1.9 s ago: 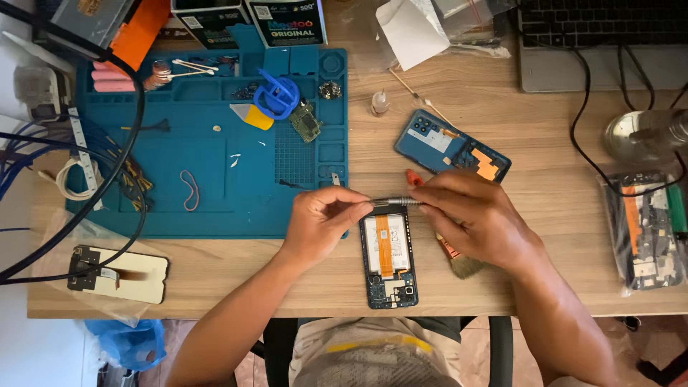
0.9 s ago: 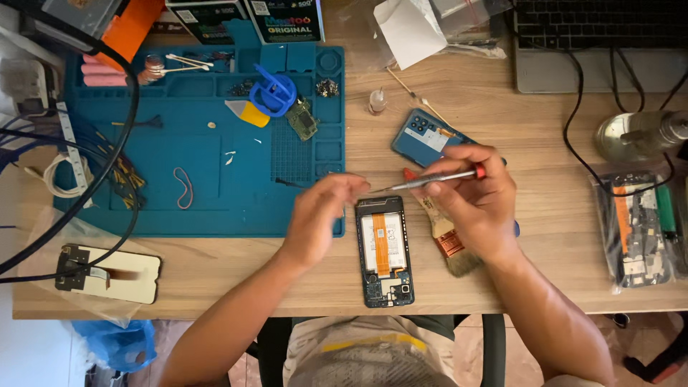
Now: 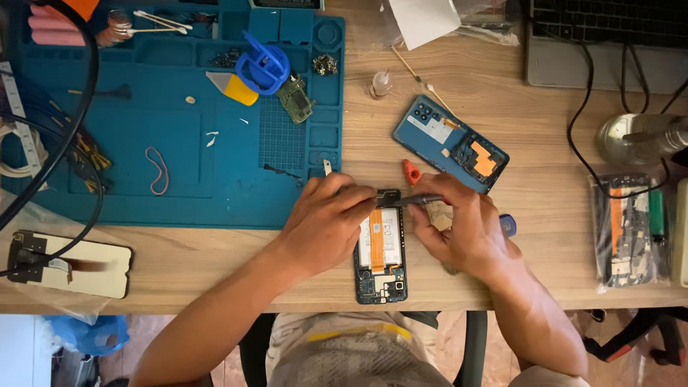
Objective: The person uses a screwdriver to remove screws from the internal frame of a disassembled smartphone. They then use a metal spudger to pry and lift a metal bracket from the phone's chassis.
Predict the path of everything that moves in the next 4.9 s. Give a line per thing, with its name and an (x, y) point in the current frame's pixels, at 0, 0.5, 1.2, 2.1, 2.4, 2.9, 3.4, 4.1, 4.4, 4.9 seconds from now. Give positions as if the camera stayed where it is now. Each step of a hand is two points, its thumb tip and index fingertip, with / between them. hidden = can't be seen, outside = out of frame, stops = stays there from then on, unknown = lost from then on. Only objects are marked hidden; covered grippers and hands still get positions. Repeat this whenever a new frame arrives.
silver precision screwdriver with red cap: (420, 200) (413, 201) (396, 206) (396, 213) (395, 208) (391, 208) (392, 209) (398, 207) (459, 181) (495, 143)
left hand: (355, 213)/(374, 205) (357, 211)/(375, 205) (357, 215)/(371, 212) (364, 214)/(370, 217) (361, 217)/(371, 213) (366, 217)/(370, 215) (365, 223)/(376, 215) (361, 216)/(378, 212) (360, 221)/(381, 211) (365, 215)/(387, 206)
right hand: (407, 201)/(426, 173) (401, 207)/(406, 179) (381, 227)/(387, 180) (386, 228)/(382, 194) (386, 215)/(393, 187) (380, 220)/(389, 196) (382, 221)/(393, 197) (390, 217)/(401, 196) (443, 192)/(430, 181) (479, 150)/(513, 105)

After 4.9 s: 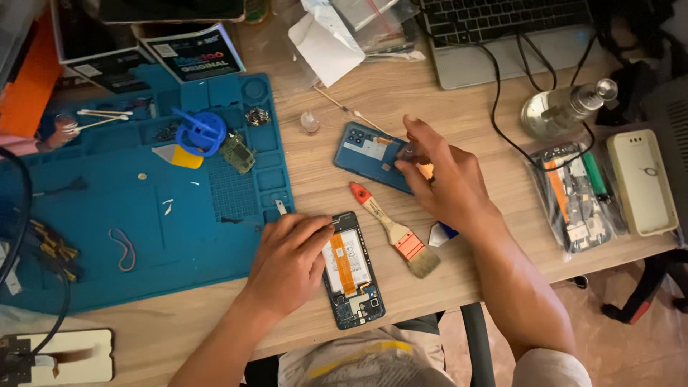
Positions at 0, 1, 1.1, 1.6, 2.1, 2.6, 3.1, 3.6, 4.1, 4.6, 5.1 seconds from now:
silver precision screwdriver with red cap: (407, 153) (404, 144) (405, 143) (360, 177) (364, 174) (366, 186) (370, 191) (367, 197) stops
left hand: (316, 244)/(335, 230) (315, 248)/(336, 233) (315, 246)/(336, 233) (339, 244)/(325, 204) (339, 244)/(316, 204) (319, 231)/(310, 204) (318, 232)/(315, 234) (312, 230)/(307, 222) stops
right hand: (399, 162)/(408, 118) (393, 155)/(423, 112) (392, 157)/(425, 112) (353, 192)/(374, 149) (360, 186)/(382, 143) (360, 202)/(391, 146) (365, 205)/(398, 151) (362, 207)/(395, 166) (360, 207)/(391, 169) (359, 211)/(389, 181) (356, 210)/(382, 175)

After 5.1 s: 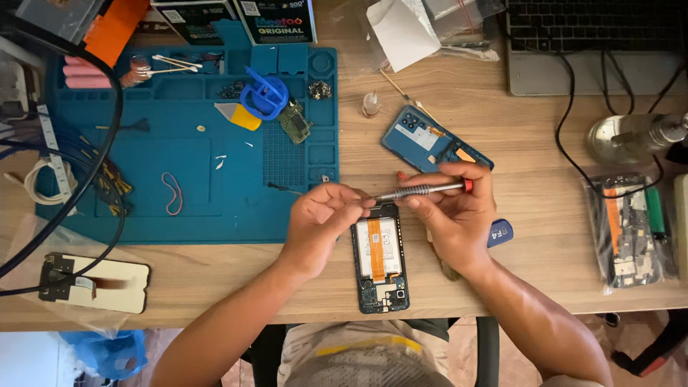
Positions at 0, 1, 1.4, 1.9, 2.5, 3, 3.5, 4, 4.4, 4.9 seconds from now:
silver precision screwdriver with red cap: (421, 190) (419, 183) (440, 172) (462, 178) (459, 243) (442, 244) (436, 242) (430, 250) (420, 249) (419, 247)
opened smartphone chassis with white battery and orange ribbon: (380, 258) (379, 256) (379, 255) (361, 262) stops
left hand: (362, 207)/(359, 197) (384, 253)/(367, 205) (407, 301)/(405, 244) (373, 284)/(387, 276) (375, 284)/(392, 242) (370, 281)/(389, 238) (369, 279)/(394, 236) (370, 282)/(397, 241) stops
right hand: (412, 198)/(446, 168) (410, 195)/(453, 147) (432, 185)/(481, 146) (446, 187)/(500, 147) (442, 251)/(505, 239) (432, 253)/(477, 238) (428, 251)/(467, 233) (420, 253)/(445, 237) (412, 250)/(423, 234) (413, 258)/(430, 231)

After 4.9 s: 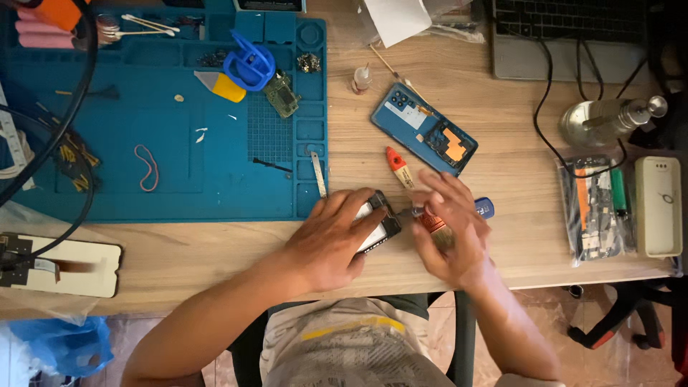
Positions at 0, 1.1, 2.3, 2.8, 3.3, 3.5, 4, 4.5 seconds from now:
silver precision screwdriver with red cap: (416, 212) (412, 170) (399, 180) (406, 178) (399, 182) (403, 178) (424, 153) (397, 146)
opened smartphone chassis with white battery and orange ribbon: (348, 236) (367, 234) stops
left hand: (361, 259)/(384, 212) (390, 248)/(374, 188) (387, 249)/(373, 190) (389, 250)/(373, 190) (389, 252)/(377, 190) (389, 250)/(375, 190) (387, 251)/(374, 191) (389, 237)/(371, 189)
right hand: (408, 225)/(429, 194) (402, 180)/(427, 146) (389, 188)/(398, 169) (389, 184)/(414, 153) (393, 184)/(402, 171) (397, 181)/(398, 172) (411, 167)/(451, 126) (393, 158)/(430, 127)

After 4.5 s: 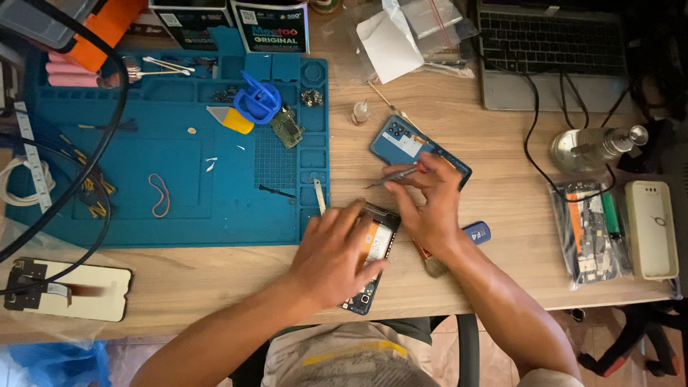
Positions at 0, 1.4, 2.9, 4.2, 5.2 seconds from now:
silver precision screwdriver with red cap: (396, 175) (427, 196) (406, 195) (385, 202) (388, 200)
left hand: (389, 261)/(371, 215) (363, 208)/(366, 202) (354, 233)/(370, 220) (356, 233)/(369, 219) (357, 238)/(369, 219)
right hand: (392, 186)/(426, 158) (411, 205)/(472, 180) (396, 202)/(421, 164) (376, 207)/(384, 179) (389, 210)/(397, 171)

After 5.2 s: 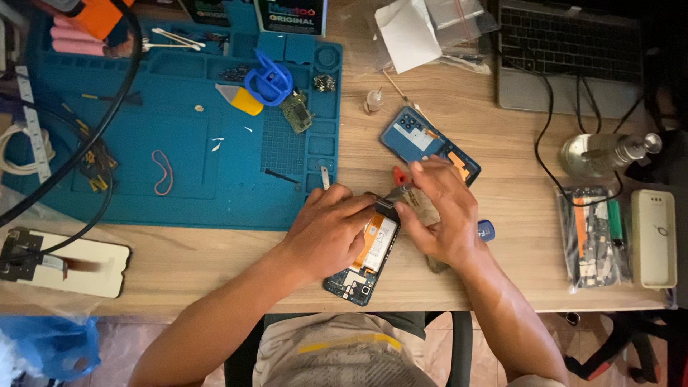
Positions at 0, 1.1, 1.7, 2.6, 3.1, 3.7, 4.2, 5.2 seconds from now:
silver precision screwdriver with red cap: (400, 191) (401, 193) (396, 196) (396, 195) (504, 152) (467, 146) (452, 172) (440, 187)
left hand: (363, 229)/(377, 211) (375, 235)/(380, 214) (381, 246)/(376, 215) (381, 251)/(378, 220) (405, 267)/(382, 214) (384, 272)/(392, 223) (381, 220)/(378, 197) (384, 211)/(379, 201)
right hand: (400, 202)/(412, 163) (397, 198)/(408, 165) (388, 200)/(396, 176) (386, 200)/(397, 183) (478, 160)/(553, 127) (455, 155)/(498, 123) (441, 186)/(503, 139) (428, 200)/(489, 154)

